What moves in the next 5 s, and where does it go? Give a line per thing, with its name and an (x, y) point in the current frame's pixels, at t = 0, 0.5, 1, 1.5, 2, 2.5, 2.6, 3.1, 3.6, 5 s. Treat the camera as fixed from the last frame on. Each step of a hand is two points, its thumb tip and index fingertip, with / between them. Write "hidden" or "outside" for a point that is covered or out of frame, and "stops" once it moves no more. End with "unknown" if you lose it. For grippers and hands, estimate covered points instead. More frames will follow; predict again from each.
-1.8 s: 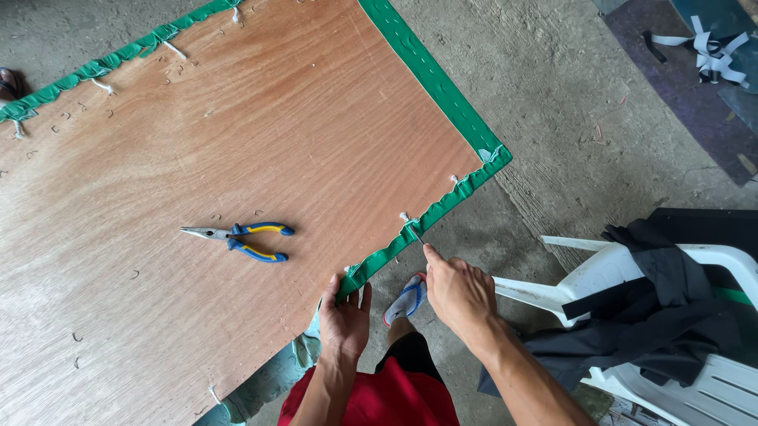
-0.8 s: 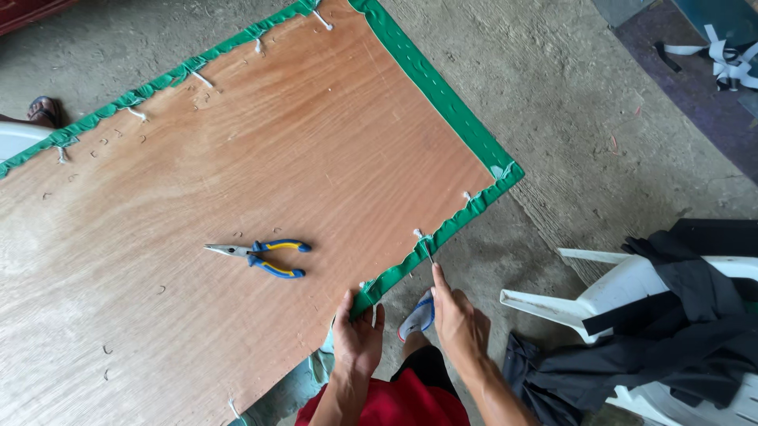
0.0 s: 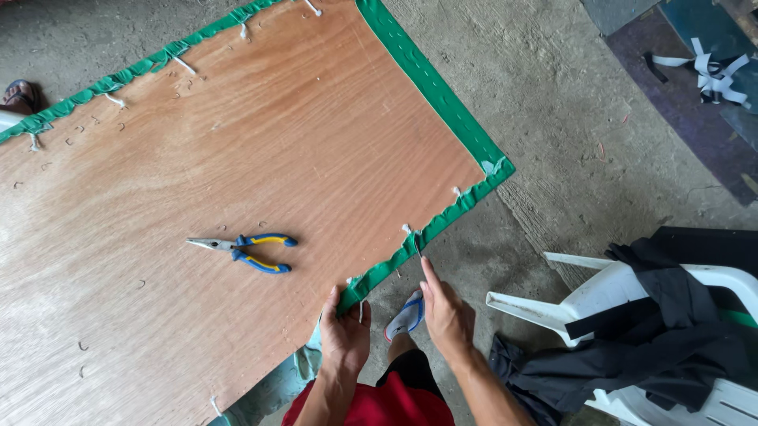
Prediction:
brown-handled staple remover with bent shaft: (424, 262) (440, 259) (457, 242) (455, 246) (459, 246) (458, 248) (458, 245) (452, 241) (453, 246) (402, 174)
left hand: (332, 290)/(338, 291) (332, 292)/(338, 291) (325, 298)/(331, 290) (323, 302)/(326, 294) (320, 308)/(325, 299) (322, 307)/(328, 297) (324, 306)/(328, 297) (323, 305)/(326, 294) (323, 304)/(326, 293) (325, 302)/(331, 289)
right hand: (420, 286)/(424, 255) (441, 276)/(439, 255) (467, 251)/(451, 237) (454, 251)/(442, 240) (463, 260)/(448, 244) (453, 260)/(441, 240) (454, 260)/(443, 241) (457, 252)/(439, 237) (454, 262)/(440, 240) (289, 265)/(270, 230)

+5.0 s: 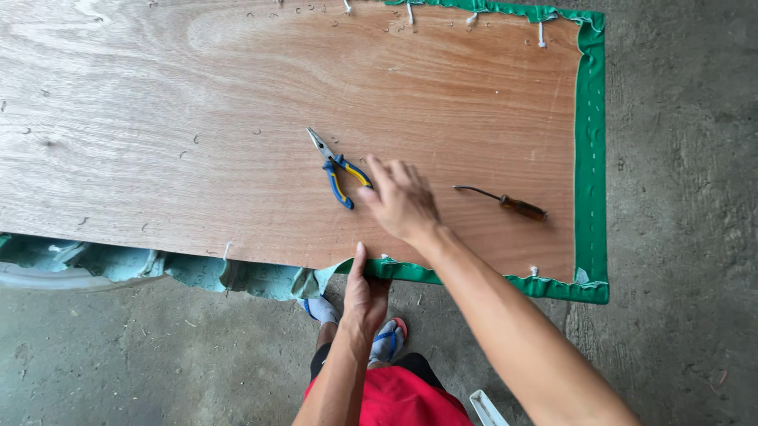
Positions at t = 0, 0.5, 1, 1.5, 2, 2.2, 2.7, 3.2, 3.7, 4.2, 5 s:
blue and yellow needle-nose pliers: (336, 167) (366, 181) (420, 305) (426, 311) (424, 309) (407, 313) (404, 306) (405, 314) (407, 316) (408, 305) (413, 311)
left hand: (359, 246)/(372, 243) (366, 252)/(378, 254) (354, 241)/(360, 238) (355, 242)/(360, 240) (356, 243)/(364, 241) (357, 243)/(366, 242) (359, 243)/(366, 242) (360, 243)/(369, 243) (360, 243)/(372, 244) (364, 253)/(380, 266) (360, 297)/(362, 318)
right hand: (361, 193)/(372, 157) (364, 187)/(361, 192) (423, 339)/(434, 300) (427, 340)/(445, 304) (424, 323)/(402, 312) (402, 339)/(388, 318) (398, 323)/(414, 290) (397, 333)/(413, 304) (408, 330)/(388, 318) (407, 310)/(418, 285) (414, 334)/(396, 318)

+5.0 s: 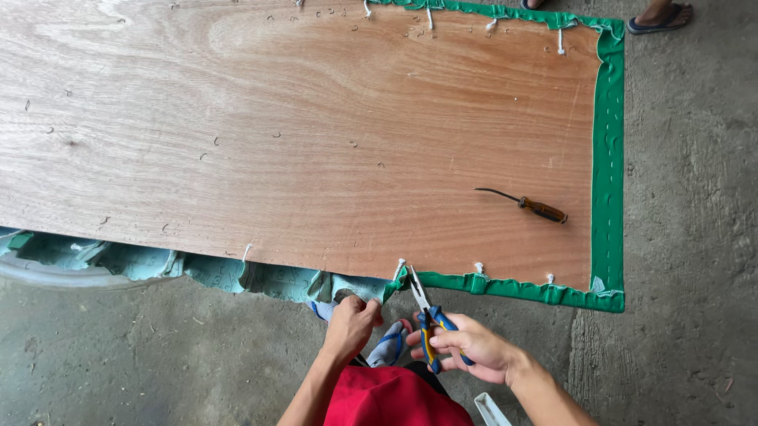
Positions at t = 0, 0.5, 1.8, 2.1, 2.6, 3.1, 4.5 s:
blue and yellow needle-nose pliers: (430, 316) (426, 306) (420, 309) (470, 327) (487, 328) (470, 341) (490, 329)
left hand: (375, 301)/(376, 322) (380, 295)/(367, 311) (373, 285)/(387, 287) (397, 298)/(380, 302) (436, 289)/(426, 280) stops
right hand: (431, 338)/(413, 323) (428, 322)/(434, 302) (409, 317)/(416, 308) (466, 343)/(450, 322) (485, 340)/(461, 328) (460, 354)/(453, 325) (486, 338)/(460, 320)

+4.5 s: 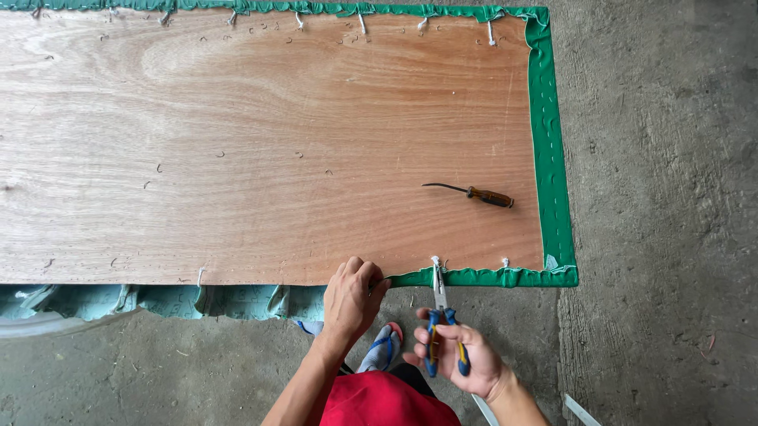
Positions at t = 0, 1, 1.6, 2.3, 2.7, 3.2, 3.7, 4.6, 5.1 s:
blue and yellow needle-nose pliers: (442, 317) (441, 313) (449, 319) (382, 313) (311, 224) (297, 218) stops
brown-handled staple remover with bent shaft: (471, 192) (471, 192) (471, 192) (471, 192) (464, 179) (467, 257) (476, 308) (439, 313) (428, 310)
left hand: (388, 282)/(378, 280) (385, 282)/(375, 280) (402, 294)/(391, 279) (389, 296)/(395, 295) (317, 237)/(308, 215) (423, 286)/(414, 268) (454, 311)/(442, 303) (377, 273)/(379, 275) (371, 269)/(375, 275)
right hand: (440, 326)/(416, 313) (445, 314)/(416, 308) (443, 325)/(455, 304) (406, 358)/(400, 312) (473, 207)/(484, 179) (466, 271)/(471, 270) (481, 320)/(470, 316) (438, 325)/(446, 310) (417, 330)/(430, 305)

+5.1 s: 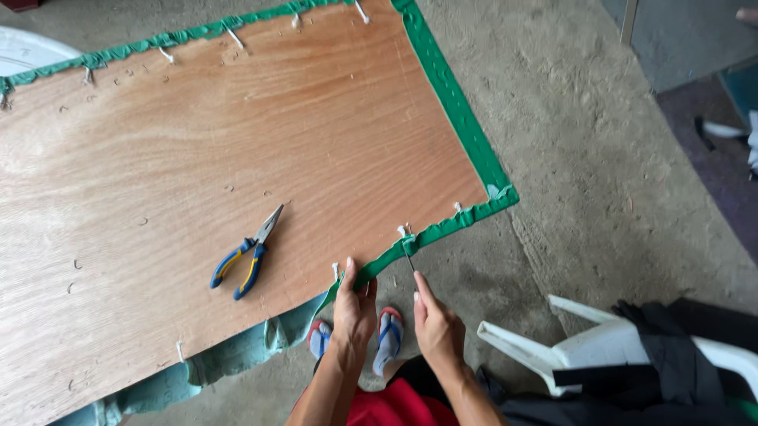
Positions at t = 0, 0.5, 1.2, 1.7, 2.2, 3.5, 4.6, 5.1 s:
brown-handled staple remover with bent shaft: (416, 275) (421, 288) (423, 280) (454, 262) (445, 255) (446, 247) (443, 254) (443, 253)
left hand: (347, 264)/(352, 268) (374, 283)/(391, 286) (410, 258)/(406, 255) (411, 286)/(405, 282) (399, 326)/(401, 331) (346, 258)/(349, 261) stops
right hand: (414, 297)/(416, 270) (412, 294)/(421, 271) (419, 293)/(416, 286) (455, 271)/(459, 259) (450, 272)/(450, 254) (453, 272)/(443, 248) (442, 276)/(439, 253) (446, 275)/(441, 256)

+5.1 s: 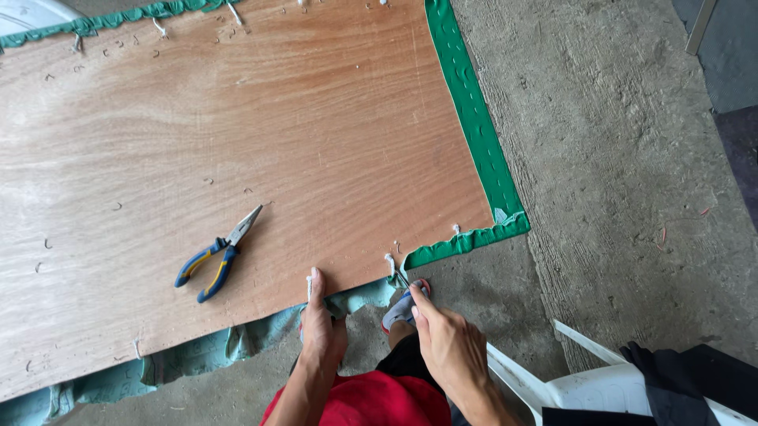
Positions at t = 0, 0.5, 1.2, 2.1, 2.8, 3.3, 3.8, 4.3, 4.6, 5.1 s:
brown-handled staple remover with bent shaft: (415, 291) (411, 290) (412, 286) hidden (403, 198) (345, 314) (323, 312) (331, 320) (331, 318) (342, 312)
left hand: (312, 276)/(323, 273) (318, 278)/(327, 279) (316, 279)/(330, 276) (315, 283)/(331, 281) (298, 305)/(324, 303) (282, 282)/(306, 273) stops
right hand: (417, 313)/(416, 289) (411, 316)/(414, 284) (413, 314)/(414, 287) (421, 346)/(411, 320) (401, 215)/(411, 185) (338, 332)/(348, 308) (320, 326)/(325, 303) (329, 340)/(331, 315) (328, 337)/(330, 313) (343, 335)/(345, 308)

